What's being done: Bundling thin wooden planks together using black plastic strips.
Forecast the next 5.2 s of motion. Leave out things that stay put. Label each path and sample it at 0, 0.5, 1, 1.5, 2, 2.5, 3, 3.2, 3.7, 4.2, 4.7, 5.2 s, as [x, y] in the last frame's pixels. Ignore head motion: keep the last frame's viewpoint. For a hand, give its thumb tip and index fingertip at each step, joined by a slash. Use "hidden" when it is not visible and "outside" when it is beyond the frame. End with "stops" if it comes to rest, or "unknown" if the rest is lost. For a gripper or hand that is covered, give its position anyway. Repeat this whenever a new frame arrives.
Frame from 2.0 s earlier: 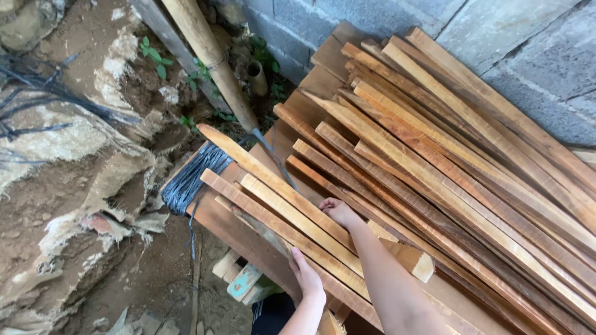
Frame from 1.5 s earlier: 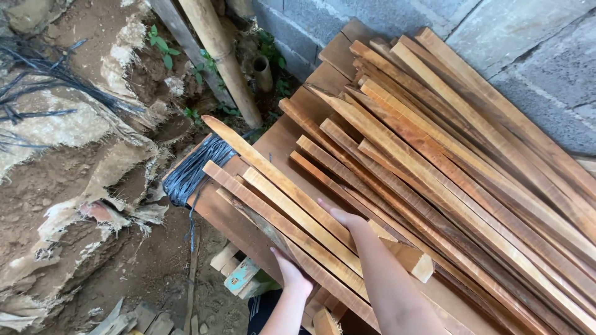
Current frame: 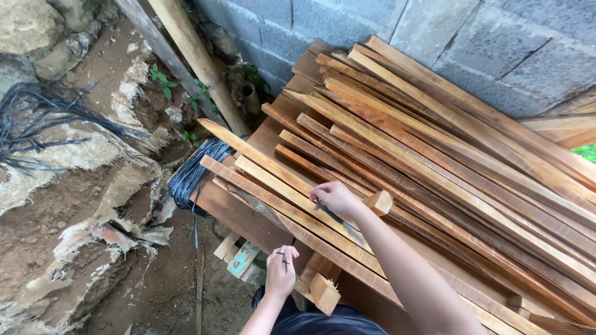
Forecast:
black plastic strip: [333, 217] [308, 188] [316, 171] [327, 170] [326, 168] [318, 187] [314, 205] [316, 204] [318, 200] [326, 185] [314, 188] [327, 178]
left hand: [288, 248]/[294, 256] [278, 241]/[290, 239] [288, 233]/[297, 232] [280, 231]/[285, 236] [295, 249]/[300, 245] [329, 193]/[334, 178] [335, 175]/[335, 180] [345, 179]/[343, 187] [319, 190]/[319, 186] [324, 200]/[322, 194] [310, 197]/[309, 194] [323, 192]/[323, 186]
right hand: [317, 194]/[311, 197] [324, 193]/[326, 193] [325, 187]/[328, 197] [330, 187]/[326, 189] [325, 189]/[323, 187] [326, 193]/[325, 184] [322, 200]/[322, 193] [324, 195]/[324, 188] [326, 188]/[327, 186] [326, 188]/[325, 190] [332, 185]/[328, 185] [330, 178]/[323, 178]

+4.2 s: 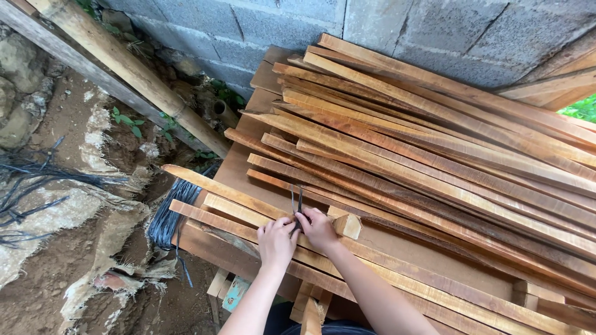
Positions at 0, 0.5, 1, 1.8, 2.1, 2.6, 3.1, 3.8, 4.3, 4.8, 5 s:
black plastic strip: [297, 212] [285, 219] [294, 207] [292, 208] [300, 211] [291, 235] [290, 222] [286, 236] [289, 238] [298, 217] [297, 223]
left hand: [297, 231]/[294, 224] [280, 233]/[279, 229] [292, 226]/[291, 218] [299, 226]/[296, 221] [302, 212]/[301, 214] [296, 204]/[294, 215] [291, 220]/[292, 226] [294, 228]/[289, 228] [292, 222]/[291, 225] [297, 217]/[293, 228] [294, 233]/[290, 246]
right hand: [298, 215]/[299, 215] [305, 209]/[301, 208] [299, 205]/[292, 206] [298, 218]/[295, 215] [298, 220]/[295, 223] [298, 214]/[296, 222] [296, 216]/[298, 214] [299, 227]/[295, 227] [296, 227]/[292, 218] [302, 211]/[298, 207] [304, 211]/[299, 214]

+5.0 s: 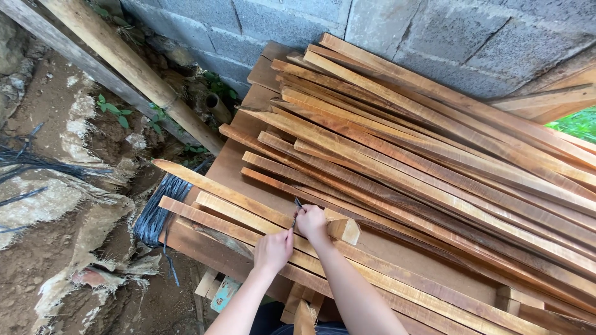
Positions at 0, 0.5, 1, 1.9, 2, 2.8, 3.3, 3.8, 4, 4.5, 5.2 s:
black plastic strip: [294, 221] [295, 221] [294, 223] [295, 217] [296, 216] [284, 241] [285, 233] [290, 221] [289, 221] [289, 223] [299, 229]
left hand: [292, 231]/[286, 244] [290, 227]/[284, 233] [290, 229]/[287, 228] [285, 219]/[291, 227] [288, 222]/[291, 230] [292, 257]/[274, 229] [284, 233]/[285, 216] [290, 222]/[288, 218] [289, 221]/[287, 218] [289, 221]/[288, 219] [292, 229]/[291, 229]

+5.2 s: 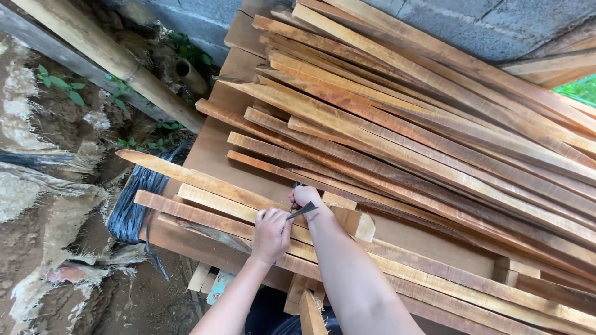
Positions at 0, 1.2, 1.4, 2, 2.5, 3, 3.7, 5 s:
black plastic strip: [297, 213] [286, 214] [293, 187] [287, 182] [286, 191] [295, 200] [305, 207] [301, 202]
left hand: [291, 220]/[290, 220] [288, 214]/[285, 203] [291, 200]/[288, 201] [289, 197]/[288, 204] [286, 197]/[288, 203] [298, 213]/[296, 214] [298, 219]/[296, 218] [295, 213]/[294, 213]

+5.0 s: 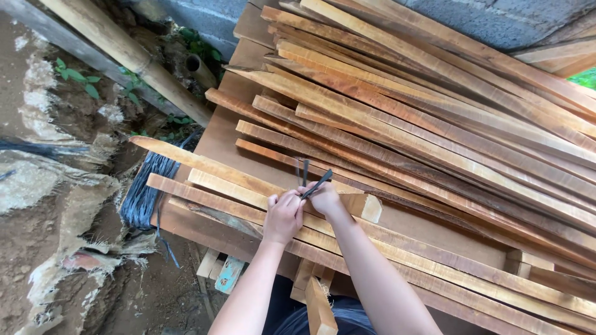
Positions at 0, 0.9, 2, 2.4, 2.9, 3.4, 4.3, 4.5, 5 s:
black plastic strip: [307, 193] [305, 192] [306, 191] [306, 192] [307, 191] [306, 190] [307, 190] [306, 191] [292, 186]
right hand: [301, 190]/[302, 194] [305, 192]/[301, 193] [302, 197]/[299, 193] [302, 189]/[301, 192] [302, 189]/[302, 191] [301, 179]/[298, 183] [296, 178]/[294, 183] [296, 182]/[297, 186] [299, 172]/[295, 175]

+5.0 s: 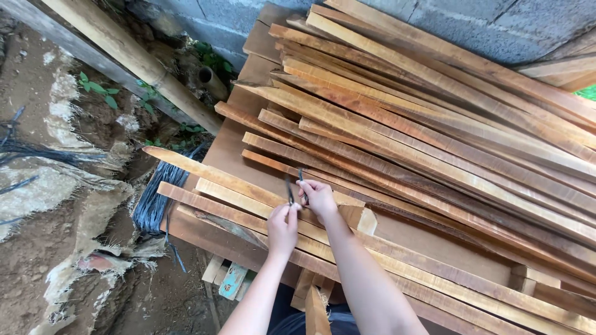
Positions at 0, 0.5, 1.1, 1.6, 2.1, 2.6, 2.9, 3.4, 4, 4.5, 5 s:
black plastic strip: [293, 196] [294, 209] [296, 207] [296, 208] [296, 208] [294, 217] [294, 214] [294, 212] [294, 214] [295, 218] [295, 212]
left hand: [294, 207]/[298, 209] [299, 180]/[299, 183] [293, 200]/[290, 198] [294, 197]/[293, 201] [292, 200]/[289, 200] [296, 200]/[293, 202] [295, 202]/[292, 202] [295, 201]/[292, 202] [296, 202]/[291, 203] [293, 204]/[290, 207] [284, 196]/[278, 196]
right hand: [301, 182]/[297, 185] [295, 192]/[293, 194] [298, 190]/[296, 195] [298, 195]/[301, 195] [300, 205]/[295, 195] [303, 200]/[301, 198] [303, 201]/[304, 201] [302, 205]/[301, 201] [293, 210]/[299, 197] [305, 207]/[312, 209] [307, 226]/[314, 224]

